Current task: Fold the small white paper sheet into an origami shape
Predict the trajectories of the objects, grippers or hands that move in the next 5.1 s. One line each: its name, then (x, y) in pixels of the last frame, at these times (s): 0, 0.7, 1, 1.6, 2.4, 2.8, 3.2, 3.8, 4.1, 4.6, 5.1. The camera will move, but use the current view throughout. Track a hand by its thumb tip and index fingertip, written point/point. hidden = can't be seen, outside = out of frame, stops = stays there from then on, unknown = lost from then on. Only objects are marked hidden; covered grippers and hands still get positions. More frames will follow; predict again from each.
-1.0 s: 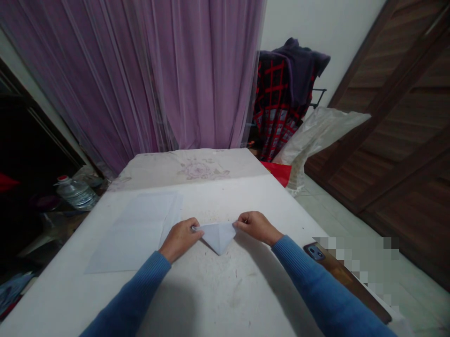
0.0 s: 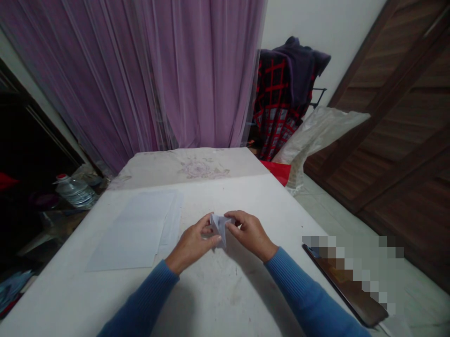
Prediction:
small folded white paper: (220, 230) (220, 230) (217, 236) (226, 231) (225, 235) (227, 236) (221, 241) (216, 244) (216, 243) (219, 222) (211, 237)
left hand: (218, 236)/(215, 212) (222, 235)/(225, 217) (216, 228)/(216, 213) (208, 230)/(223, 217) (211, 238)/(215, 235) (212, 241)/(214, 241) (209, 237)/(208, 237) (204, 233)/(199, 234) (203, 233)/(199, 233) (211, 237)/(218, 226) (189, 235)/(199, 231)
right hand: (229, 224)/(224, 216) (223, 227)/(220, 215) (230, 226)/(225, 224) (245, 231)/(237, 231) (247, 231)/(239, 232) (249, 231)/(239, 231) (243, 233)/(242, 235) (237, 230)/(239, 236) (237, 229)/(239, 234) (229, 234)/(231, 237) (231, 223)/(223, 217)

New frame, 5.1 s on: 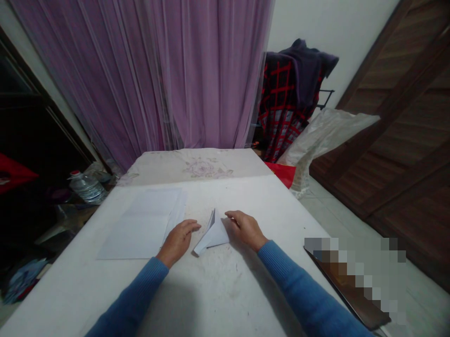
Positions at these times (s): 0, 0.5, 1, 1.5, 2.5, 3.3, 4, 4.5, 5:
small folded white paper: (213, 234) (214, 233) (219, 222) (232, 223) (232, 225) (225, 233) (220, 232) (225, 231) (225, 230)
left hand: (192, 231)/(201, 228) (204, 258)/(207, 234) (216, 233)/(221, 233) (219, 224)/(218, 210) (212, 219)/(209, 221) (229, 227)/(229, 223) (215, 225)/(213, 223) (214, 236)/(211, 233) (216, 236)/(211, 238)
right hand: (233, 221)/(225, 215) (231, 224)/(224, 218) (224, 237)/(222, 227) (250, 212)/(245, 214) (255, 214)/(251, 215) (231, 223)/(226, 222) (233, 224)/(236, 234) (241, 225)/(239, 232) (241, 226)/(240, 233)

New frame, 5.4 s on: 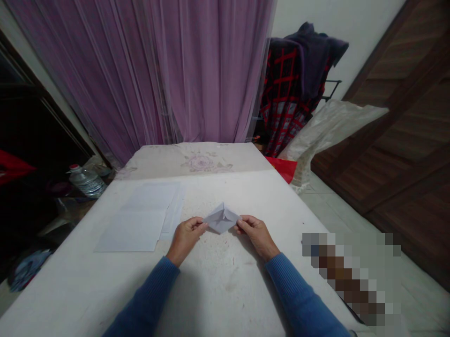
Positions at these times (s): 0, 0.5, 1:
left hand: (209, 224)/(207, 228) (198, 222)/(196, 217) (190, 224)/(191, 226)
right hand: (236, 219)/(234, 222) (237, 221)/(237, 216) (244, 224)/(242, 224)

